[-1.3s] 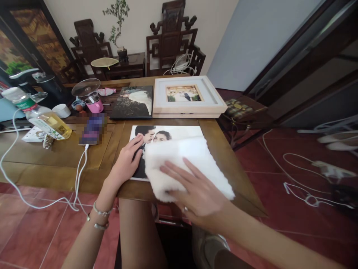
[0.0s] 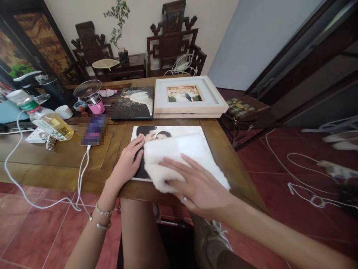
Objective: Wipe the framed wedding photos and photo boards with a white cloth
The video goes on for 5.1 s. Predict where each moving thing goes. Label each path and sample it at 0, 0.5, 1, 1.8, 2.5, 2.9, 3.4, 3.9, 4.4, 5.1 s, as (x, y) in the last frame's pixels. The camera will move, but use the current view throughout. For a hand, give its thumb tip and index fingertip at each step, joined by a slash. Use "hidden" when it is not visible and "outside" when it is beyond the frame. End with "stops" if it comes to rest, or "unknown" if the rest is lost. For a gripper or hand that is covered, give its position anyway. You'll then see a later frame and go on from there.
white cloth: (183, 162) (184, 134) (182, 157) (178, 173) (161, 145) (183, 151) (151, 125) (204, 132) (197, 167) (206, 183)
left hand: (143, 151)/(149, 140) (144, 150)/(149, 141) (144, 151)/(149, 140) (143, 152)/(149, 141) (132, 144)/(130, 126) (142, 148)/(147, 137) (145, 151)/(150, 145) (145, 151)/(150, 142) stops
right hand: (177, 189)/(161, 186) (172, 147)/(163, 142) (176, 180)/(160, 176) (165, 199)/(155, 197) (150, 168)/(138, 163) (180, 172)/(166, 173) (137, 133)/(136, 136) (195, 140)/(187, 142) (196, 192)/(182, 193) (201, 211)/(191, 217)

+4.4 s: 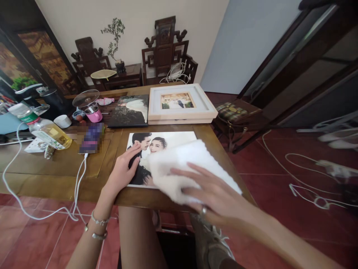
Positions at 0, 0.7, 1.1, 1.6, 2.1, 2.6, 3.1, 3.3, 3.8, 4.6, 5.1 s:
white cloth: (190, 172) (199, 187) (193, 140) (204, 185) (188, 134) (203, 187) (185, 134) (187, 136) (187, 171) (179, 187) (175, 134)
right hand: (190, 197)/(176, 198) (195, 216)/(186, 222) (182, 150)/(178, 148) (203, 212)/(197, 221) (179, 143)/(175, 142) (202, 215)/(195, 224) (174, 144)/(171, 143) (175, 146)/(170, 145) (182, 198)/(169, 197) (172, 213)/(166, 217) (164, 145)/(158, 145)

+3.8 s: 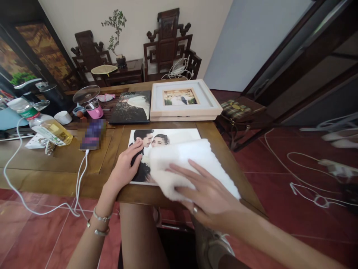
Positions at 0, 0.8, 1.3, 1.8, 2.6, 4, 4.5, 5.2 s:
white cloth: (190, 169) (182, 184) (177, 131) (179, 178) (176, 146) (181, 146) (155, 131) (202, 175)
right hand: (185, 196)/(171, 194) (174, 210)/(168, 214) (167, 142)/(160, 142) (167, 204)/(158, 204) (164, 159)/(154, 154) (178, 162)/(166, 163) (143, 139)/(143, 144) (199, 201)/(190, 206)

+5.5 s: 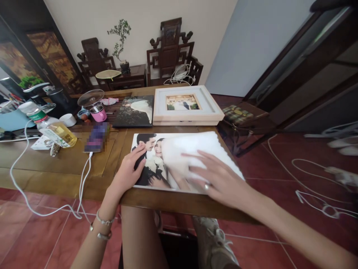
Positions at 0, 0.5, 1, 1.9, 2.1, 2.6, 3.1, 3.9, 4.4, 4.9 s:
white cloth: (199, 157) (192, 163) (192, 146) (202, 147) (200, 134) (193, 184) (186, 140) (177, 136) (181, 189) (178, 148)
left hand: (146, 159)/(150, 149) (147, 160)/(150, 149) (147, 160)/(150, 149) (147, 160)/(151, 149) (147, 160)/(151, 149) (147, 159)/(150, 150) (146, 159)/(151, 148) (147, 160)/(150, 148) (144, 158)/(150, 148) (139, 155)/(146, 143)
right hand: (193, 175)/(186, 175) (182, 184)/(171, 183) (184, 157)/(177, 154) (195, 154)/(189, 154) (189, 140)/(186, 143) (187, 209)/(174, 209) (175, 151)/(167, 147) (164, 149)/(159, 147) (166, 222)/(157, 215) (159, 159)/(150, 152)

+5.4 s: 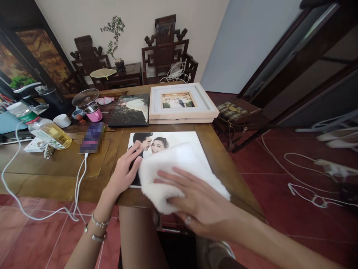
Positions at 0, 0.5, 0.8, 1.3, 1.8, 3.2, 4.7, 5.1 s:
white cloth: (180, 178) (151, 131) (177, 133) (207, 178) (193, 137) (189, 179) hidden (267, 126)
white wedding photo board with stand: (167, 160) (167, 160) (167, 160) (167, 160) (167, 160) (167, 160) hidden (200, 139)
left hand: (141, 158)/(146, 147) (142, 159)/(147, 152) (146, 161)/(148, 151) (145, 160)/(147, 150) (145, 161)/(148, 153) (140, 158)/(146, 147) (100, 152)/(117, 136) (152, 166)/(144, 153)
right hand: (177, 206)/(161, 205) (136, 139)/(137, 144) (166, 141)/(160, 139) (206, 204)/(197, 209) (180, 145)/(176, 143) (191, 206)/(183, 210) unknown

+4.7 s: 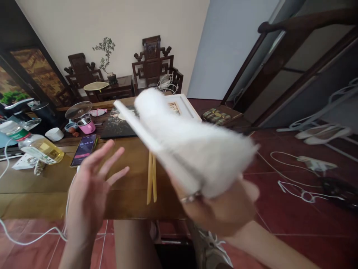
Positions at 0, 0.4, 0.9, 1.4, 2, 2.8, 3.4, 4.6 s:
white cloth: hidden (234, 136) (259, 145) (205, 154) (193, 158) (181, 141) (201, 183) (182, 154)
white wedding photo board with stand: hidden (182, 148) (173, 167) (162, 169) (160, 167) stops
left hand: (89, 167)/(105, 151) (143, 176)/(136, 163) (131, 166)/(130, 160) (129, 161)/(129, 156) (135, 170)/(125, 155) (135, 169)/(135, 156) stops

